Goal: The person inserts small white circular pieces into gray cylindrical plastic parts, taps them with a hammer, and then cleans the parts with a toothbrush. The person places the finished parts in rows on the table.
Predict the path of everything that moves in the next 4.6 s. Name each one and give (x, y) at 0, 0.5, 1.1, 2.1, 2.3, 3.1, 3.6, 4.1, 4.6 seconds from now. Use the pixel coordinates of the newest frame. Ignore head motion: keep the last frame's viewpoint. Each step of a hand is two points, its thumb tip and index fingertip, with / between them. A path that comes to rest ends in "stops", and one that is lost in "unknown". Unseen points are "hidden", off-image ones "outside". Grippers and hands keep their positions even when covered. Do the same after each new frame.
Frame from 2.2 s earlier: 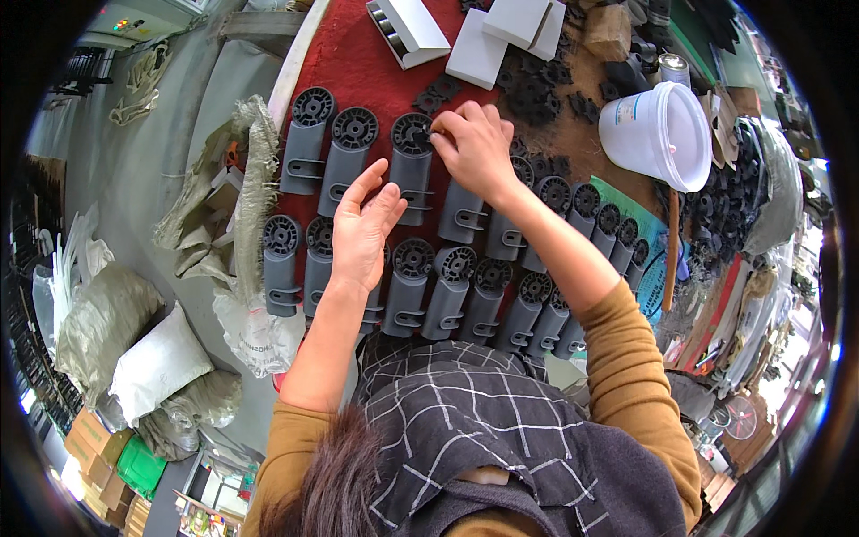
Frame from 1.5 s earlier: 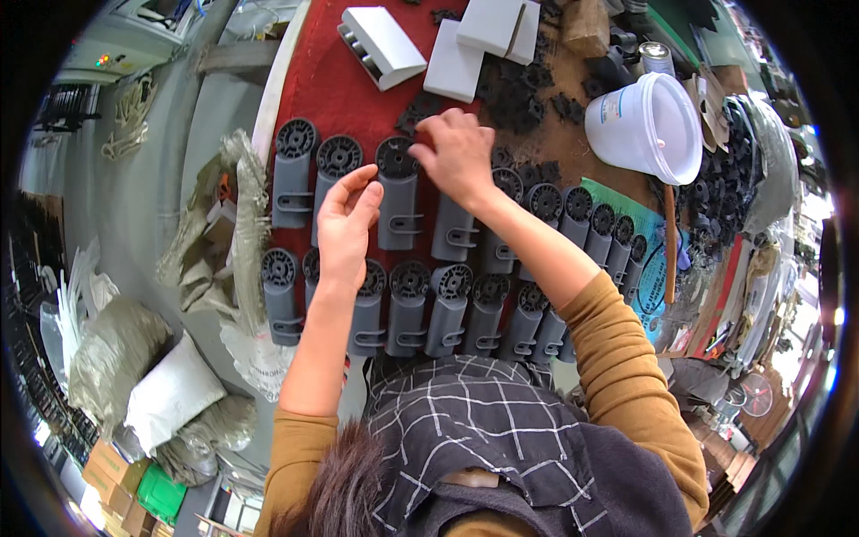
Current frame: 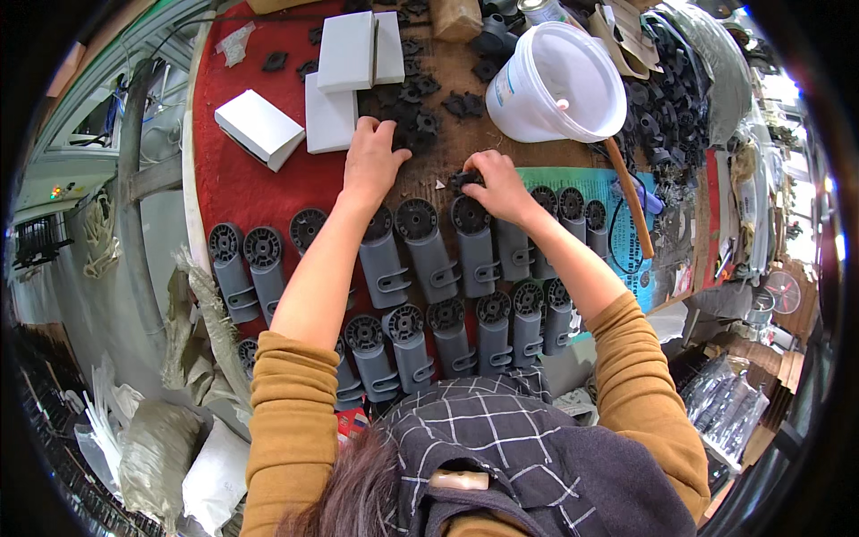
stack of black plastic gears: (396, 138) (376, 150) (379, 169) (384, 202) (392, 215) (381, 374) (407, 377) (402, 380) (409, 425)
left hand: (405, 149)/(390, 121) (375, 142)/(375, 133) (351, 151)/(370, 148) (351, 178)/(376, 176) (362, 190)/(386, 179) (315, 327)/(380, 311) (335, 315)/(378, 308) (349, 343)/(356, 319) (344, 389)/(425, 376)
right hand: (466, 188)/(467, 169) (433, 197)/(431, 166) (429, 176)/(435, 152) (407, 212)/(404, 185) (392, 242)/(388, 183) (376, 393)/(351, 369) (394, 406)/(413, 388) (393, 397)/(406, 380) (399, 425)/(390, 431)

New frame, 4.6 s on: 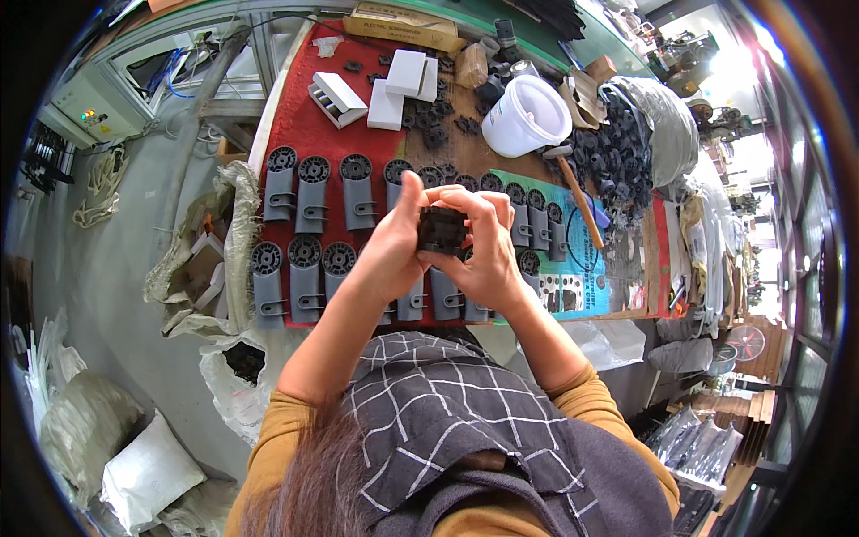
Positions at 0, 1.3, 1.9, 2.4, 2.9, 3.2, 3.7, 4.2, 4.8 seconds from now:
pink toothbrush: (530, 117) (530, 117) (530, 117) (538, 109) (527, 125) (530, 115) (528, 173) (515, 171) (496, 162)
stack of black plastic gears: (442, 231) (434, 215) (461, 205) (446, 211) (426, 213) (426, 202) (457, 144) (440, 133) (443, 156)
left hand: (412, 172)/(456, 195) (425, 170)/(453, 192) (457, 230)/(448, 182) (448, 228)/(442, 203) (432, 231)/(422, 207) (433, 219)/(420, 193) (461, 160)/(453, 125) (445, 154)/(431, 117) (443, 169)/(438, 130)
right hand: (425, 257)/(442, 194) (448, 235)/(452, 186) (467, 228)/(473, 186) (530, 109)/(534, 119) (519, 126)/(530, 126) (523, 119)/(533, 123) (546, 209)/(540, 180) (527, 219)/(526, 185) (516, 208)/(521, 171)

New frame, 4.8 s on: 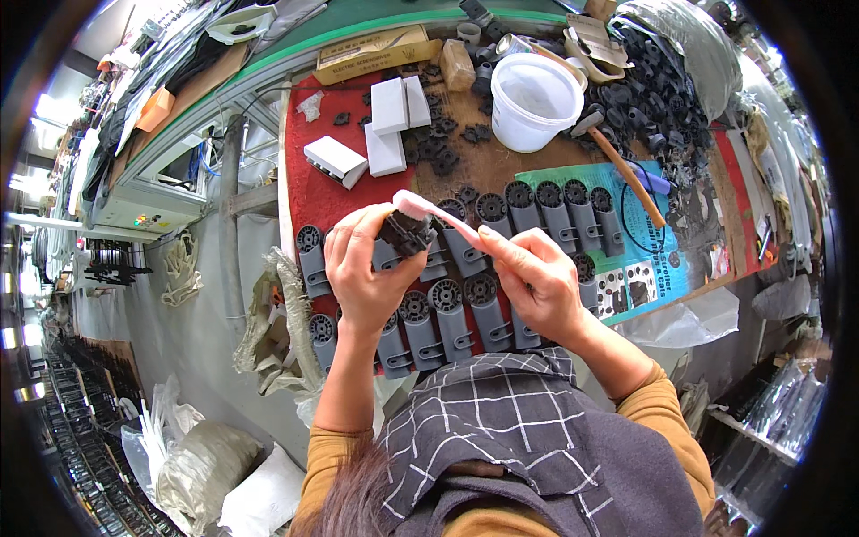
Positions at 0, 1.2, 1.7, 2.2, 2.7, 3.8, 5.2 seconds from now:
pink toothbrush: (456, 224) (442, 236) (452, 229) (447, 225) (416, 213) (412, 255) (521, 91)
stack of black plastic gears: (407, 231) (387, 230) (385, 234) (385, 242) (420, 250) (366, 224) (326, 322)
left hand: (414, 241)/(388, 209) (354, 237)/(388, 224) (345, 243)/(387, 223) (390, 267)/(379, 221) (419, 275)/(409, 235) (333, 225)/(386, 224) (324, 332)/(327, 315)
right hand: (504, 260)/(488, 223) (495, 267)/(477, 240) (504, 253)/(484, 226) (495, 259)/(476, 231) (436, 272)/(432, 229) (457, 263)/(438, 234) (359, 253)/(367, 251)

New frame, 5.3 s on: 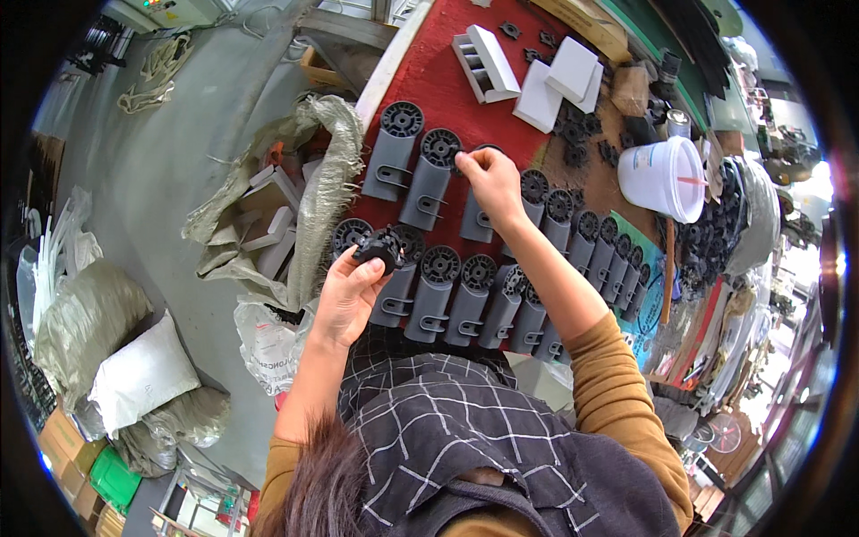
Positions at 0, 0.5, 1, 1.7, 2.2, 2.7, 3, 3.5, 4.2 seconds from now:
stack of black plastic gears: (380, 250) (351, 248) (345, 246) (351, 235) (328, 240) (315, 241) (315, 245) (299, 266) (297, 285)
black plastic gear: (454, 160) (446, 145) stops
left hand: (374, 263)/(381, 241) (349, 262)/(352, 243) (341, 257)/(346, 241) (349, 249)/(352, 220) (326, 253)/(326, 235) (314, 253)/(315, 235) (315, 256)/(315, 229) (298, 276)/(293, 260) (294, 295)/(291, 282)
right hand: (457, 160)/(465, 166) (443, 152)/(456, 144) (441, 158)/(451, 141) (372, 225)/(378, 223) (412, 118)/(429, 126) (410, 138)/(421, 117) (386, 148)/(399, 130) (372, 233)/(380, 232) (364, 247)/(367, 221)

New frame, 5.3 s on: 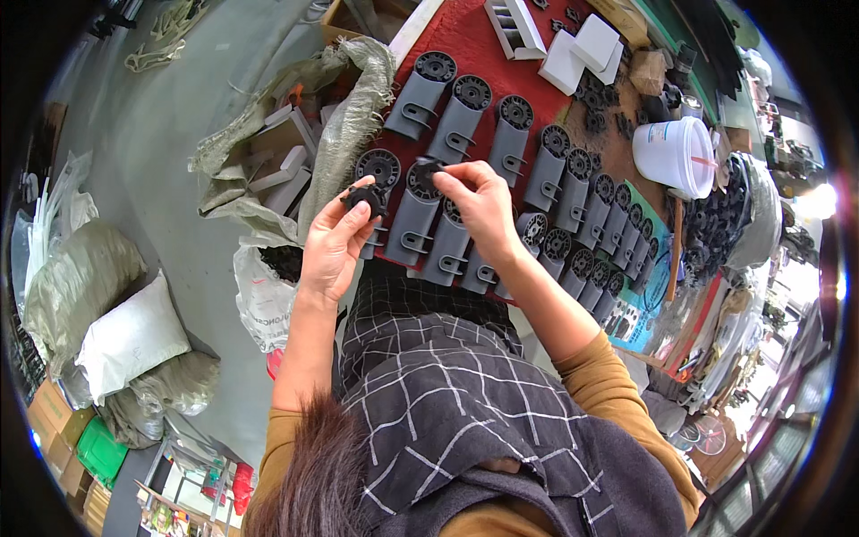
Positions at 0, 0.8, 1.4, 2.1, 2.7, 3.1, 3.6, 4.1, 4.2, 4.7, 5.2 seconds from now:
stack of black plastic gears: (365, 201) (357, 195) (370, 188) (394, 193) (399, 192) hidden hidden hidden hidden hidden hidden
black plastic gear: hidden hidden hidden hidden hidden (482, 214) (501, 216) (505, 216) (507, 215) (507, 215) hidden
left hand: (362, 204)/(365, 180) (354, 199)/(357, 177) (370, 196)/(372, 171) (395, 195)/(399, 175) (402, 196)/(407, 177) (439, 212)/(439, 191) (436, 199)/(431, 179) (457, 207)/(457, 192) (479, 224)/(481, 212) (519, 226)/(526, 212) (556, 174)/(557, 164)
right hand: (434, 177)/(439, 172) (428, 193)/(437, 172) (423, 192)/(435, 177) (460, 220)/(465, 213) (455, 215)/(465, 195) (486, 222)/(488, 221) (491, 230)/(498, 213) (492, 236)/(506, 219) (510, 250)/(525, 239) (535, 265)/(549, 261) (592, 199)/(598, 197)

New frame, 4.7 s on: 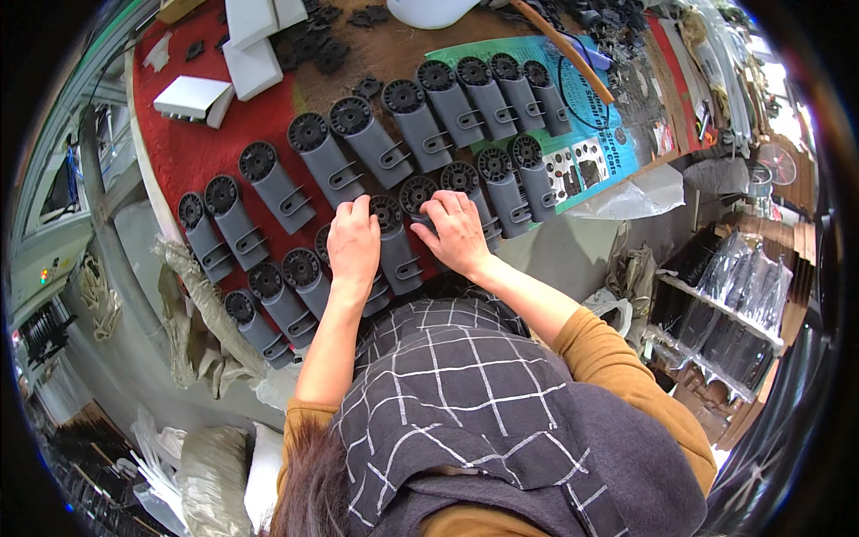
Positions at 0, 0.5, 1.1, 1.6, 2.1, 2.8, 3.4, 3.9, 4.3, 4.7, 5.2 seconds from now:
stack of black plastic gears: hidden hidden (338, 60) (315, 94) (283, 129) (319, 149) (340, 183) (344, 190) (363, 217) (351, 218) hidden
left hand: (371, 216)/(364, 198) (342, 149)/(336, 138) (329, 77)/(325, 53) (285, 92)/(311, 83) (253, 125)/(275, 112) (271, 148)/(299, 132) (289, 157)/(319, 143) (296, 161)/(328, 146) (292, 172)/(358, 158) (295, 181)/(350, 166) (289, 179)/(347, 165)
right hand: (420, 225)/(429, 210) (407, 117)/(411, 106) (356, 55)/(358, 41) (312, 85)/(316, 74) (297, 68)/(294, 54) (321, 162)/(315, 121) (340, 211)/(328, 170) (349, 217)/(331, 153) (374, 236)/(341, 186) (372, 213)/(326, 164) (369, 225)/(339, 174)

